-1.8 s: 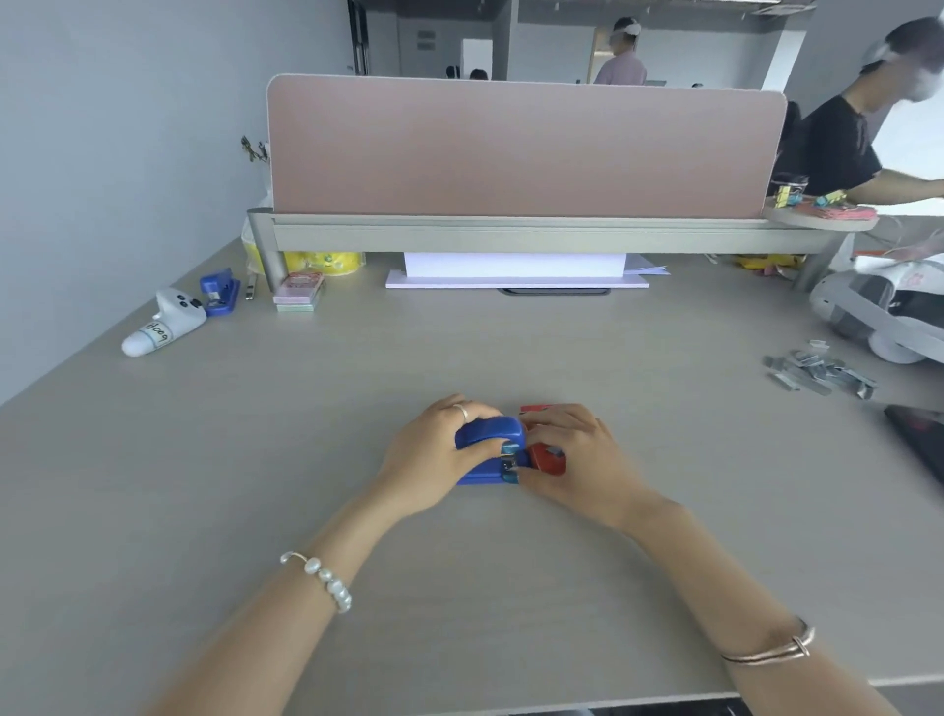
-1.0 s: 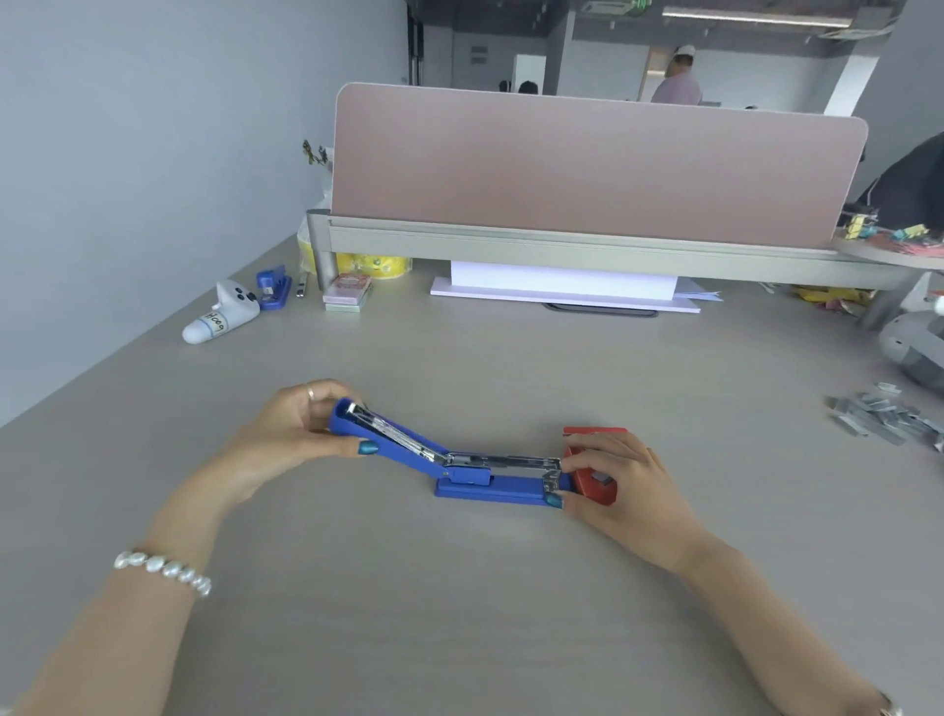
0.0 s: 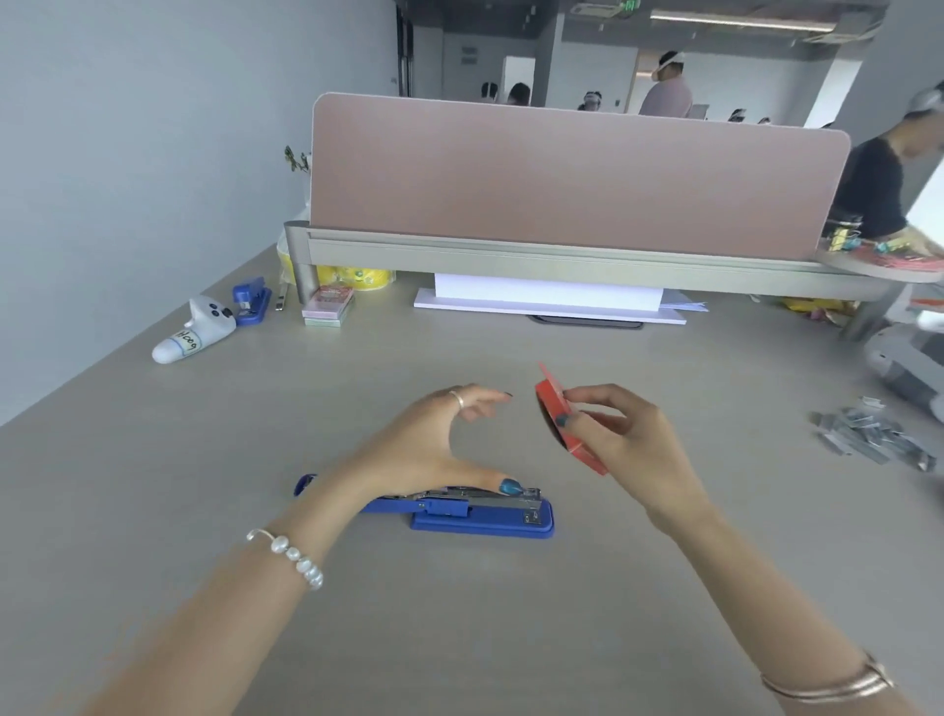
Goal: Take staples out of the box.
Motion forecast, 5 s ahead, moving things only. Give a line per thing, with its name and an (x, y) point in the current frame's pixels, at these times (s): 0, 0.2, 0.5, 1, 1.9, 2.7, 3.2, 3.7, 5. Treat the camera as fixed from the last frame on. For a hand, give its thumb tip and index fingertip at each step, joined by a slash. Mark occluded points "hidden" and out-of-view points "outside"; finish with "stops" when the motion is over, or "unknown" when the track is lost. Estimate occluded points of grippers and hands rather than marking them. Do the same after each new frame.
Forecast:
red staple box: (568, 424) (537, 406) (522, 433) (517, 430) (533, 425) (501, 407) (504, 413) (512, 433) (524, 446)
strip of staples: hidden hidden hidden hidden hidden (541, 417) (539, 432) hidden (546, 460)
left hand: (515, 483)/(517, 401) (569, 458)/(535, 379) (555, 479)/(524, 405) (546, 470)/(512, 399) (528, 461)/(531, 401) (518, 447)/(490, 374) (527, 454)/(494, 377) (551, 473)/(511, 393) (563, 480)/(532, 376)
right hand: (563, 415)/(559, 401) (536, 395)/(525, 383) (527, 446)/(532, 411) (564, 443)/(526, 437) (540, 466)/(538, 465) (568, 425)/(560, 418) (555, 447)/(545, 426) (547, 422)/(547, 399) (556, 444)/(557, 413)

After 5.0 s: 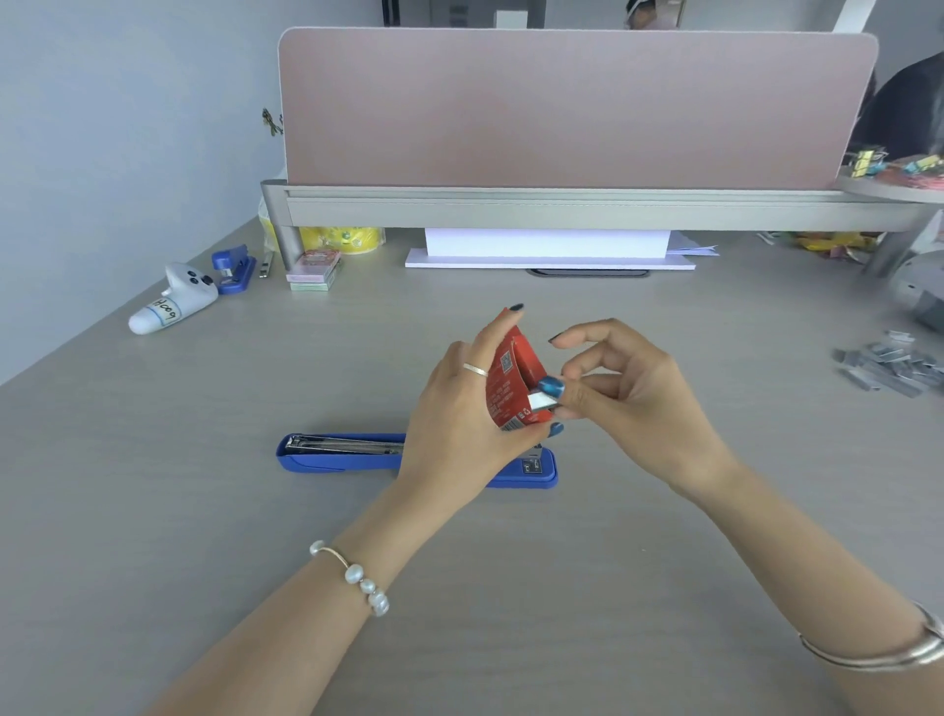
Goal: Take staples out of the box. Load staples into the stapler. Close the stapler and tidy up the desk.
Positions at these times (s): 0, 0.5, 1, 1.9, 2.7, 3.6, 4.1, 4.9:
large blue stapler: (395, 456) (395, 456) (395, 456) (395, 456) (447, 462) (446, 463) (449, 462) (480, 449)
red staple box: (516, 384) (610, 402) (633, 443) (637, 430) stops
strip of staples: (543, 400) (653, 328) (655, 334) (515, 436) (509, 442) (512, 444) (520, 443) (520, 443)
left hand: (563, 423)/(523, 312) (660, 452)/(595, 363) (642, 493)/(599, 408) (423, 392)/(426, 396) (442, 420)/(442, 425) (445, 423)/(445, 425) (338, 484)/(342, 448) (486, 421)/(497, 377)
right hand: (553, 383)/(552, 348) (680, 320)/(673, 318) (663, 343)/(668, 330) (532, 439)/(526, 435) (533, 444)/(515, 438) (514, 460)/(494, 443) (514, 458)/(490, 399) (535, 487)/(518, 406)

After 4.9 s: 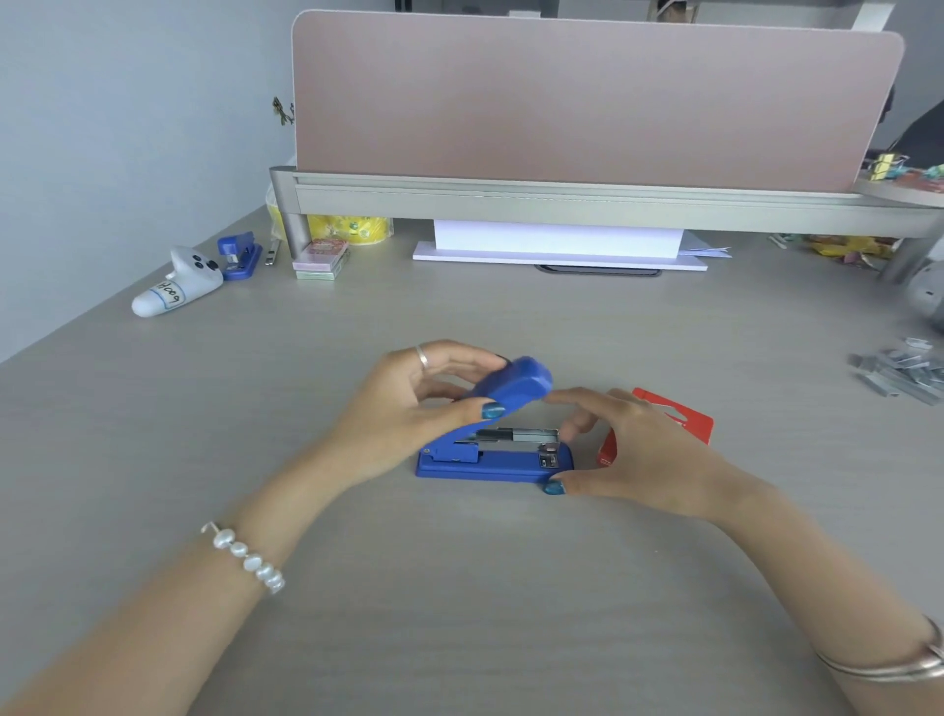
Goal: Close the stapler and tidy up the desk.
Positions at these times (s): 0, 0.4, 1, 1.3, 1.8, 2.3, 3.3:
large blue stapler: (490, 441) (495, 452) (498, 456) (499, 450) (506, 445) (502, 439) (505, 285)
red staple box: (659, 428) (659, 428) (659, 428) (659, 428) (641, 460) (619, 452) (570, 301)
left hand: (497, 412)/(510, 367) (503, 433)/(535, 402) (510, 444)/(535, 420) (505, 437)/(532, 411) (504, 431)/(534, 409) (502, 434)/(533, 406) (501, 285)/(516, 270)
right hand: (544, 482)/(528, 399) (545, 487)/(526, 395) (547, 487)/(530, 401) (551, 475)/(536, 378) (601, 466)/(593, 409) (601, 500)/(578, 419) (568, 320)/(560, 287)

